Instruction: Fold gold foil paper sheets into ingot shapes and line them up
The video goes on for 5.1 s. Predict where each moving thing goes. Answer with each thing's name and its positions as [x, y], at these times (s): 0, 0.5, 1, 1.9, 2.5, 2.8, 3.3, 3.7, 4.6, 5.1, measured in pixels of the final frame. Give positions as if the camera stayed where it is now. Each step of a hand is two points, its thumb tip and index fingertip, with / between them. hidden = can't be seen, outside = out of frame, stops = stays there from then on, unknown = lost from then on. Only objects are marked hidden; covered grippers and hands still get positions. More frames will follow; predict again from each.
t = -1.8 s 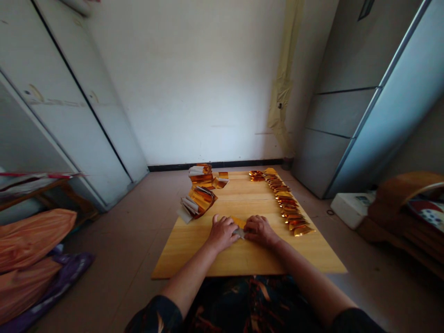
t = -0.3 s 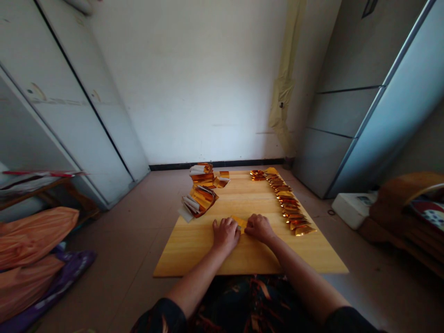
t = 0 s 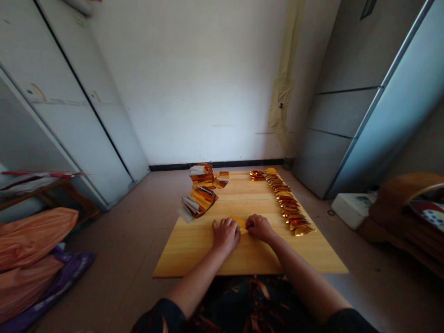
left hand: [237, 230]/[236, 229] [234, 227]/[239, 227] [235, 232]/[238, 234] [237, 233]/[235, 233] [231, 236]/[236, 234] [229, 236]/[235, 235] [229, 241]/[234, 234] [231, 242]/[237, 231] [232, 243]/[237, 233] [234, 228]/[234, 230]
right hand: [250, 228]/[247, 227] [250, 233]/[244, 232] [246, 233]/[242, 234] [243, 235]/[239, 232] [240, 226]/[241, 228] stops

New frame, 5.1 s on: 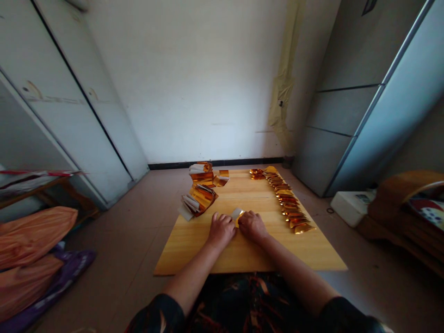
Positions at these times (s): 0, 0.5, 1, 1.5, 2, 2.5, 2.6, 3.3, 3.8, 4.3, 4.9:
right hand: [241, 223]/[240, 225] [238, 231]/[238, 233] [242, 231]/[243, 235] [240, 231]/[241, 231] [247, 224]/[246, 227] [243, 222]/[245, 224] [243, 221]/[244, 223] [243, 222]/[245, 223] [247, 224]/[245, 219] [244, 228]/[242, 228] [243, 233]/[241, 231]

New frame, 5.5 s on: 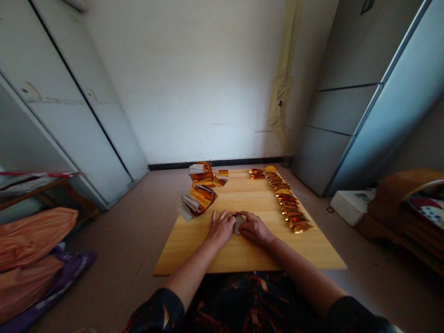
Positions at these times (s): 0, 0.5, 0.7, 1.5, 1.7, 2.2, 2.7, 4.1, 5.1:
right hand: [242, 231]/[239, 232] [242, 232]/[240, 230] [242, 232]/[240, 231] [241, 228]/[238, 230] [239, 230]/[238, 231] [237, 223]/[239, 227] [238, 224]/[239, 226] [242, 225]/[240, 224] [237, 223]/[239, 223]

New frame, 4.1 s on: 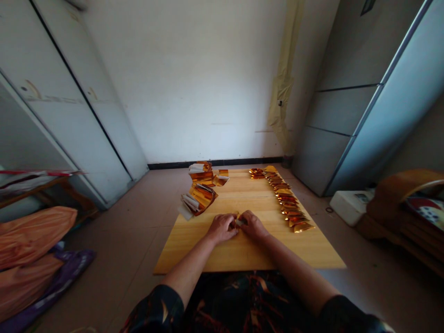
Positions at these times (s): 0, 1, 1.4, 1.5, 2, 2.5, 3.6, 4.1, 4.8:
left hand: [236, 230]/[238, 220] [234, 230]/[237, 222] [239, 230]/[237, 221] [240, 229]/[236, 220] [233, 229]/[235, 223] [233, 224]/[237, 223] [233, 220]/[237, 219] [232, 218]/[237, 214] [231, 215]/[234, 210]
right hand: [242, 224]/[240, 223] [237, 222]/[239, 222] [240, 221]/[240, 218] [241, 221]/[240, 218] [244, 228]/[241, 226] [244, 223]/[245, 225] [241, 218]/[243, 219] [246, 217]/[244, 219] [244, 214]/[245, 215]

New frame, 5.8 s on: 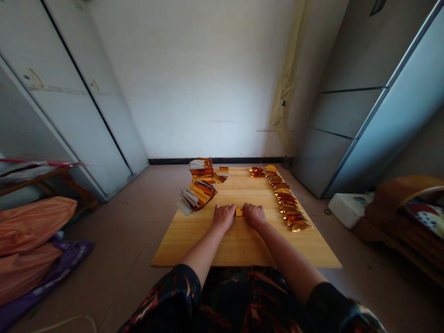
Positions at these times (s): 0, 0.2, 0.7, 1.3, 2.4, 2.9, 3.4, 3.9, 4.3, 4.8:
right hand: [245, 209]/[246, 211] [245, 209]/[246, 210] [244, 211]/[244, 211] [242, 212]/[244, 211] [242, 211]/[239, 212] [231, 214]/[239, 208] [243, 216]/[243, 214] [250, 215]/[247, 213] [242, 212]/[240, 211] [237, 213]/[240, 212]

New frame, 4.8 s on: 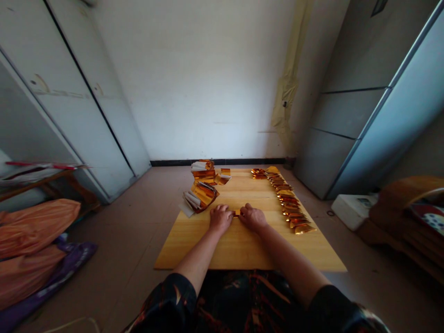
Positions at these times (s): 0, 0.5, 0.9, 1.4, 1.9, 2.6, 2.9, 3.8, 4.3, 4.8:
left hand: [233, 214]/[234, 214] [232, 212]/[232, 214] [229, 213]/[233, 211] [229, 212]/[233, 212] [232, 217]/[234, 213] [232, 220]/[234, 212] [232, 218]/[233, 213] [236, 212]/[232, 203] [237, 216]/[231, 200] [237, 216]/[229, 199]

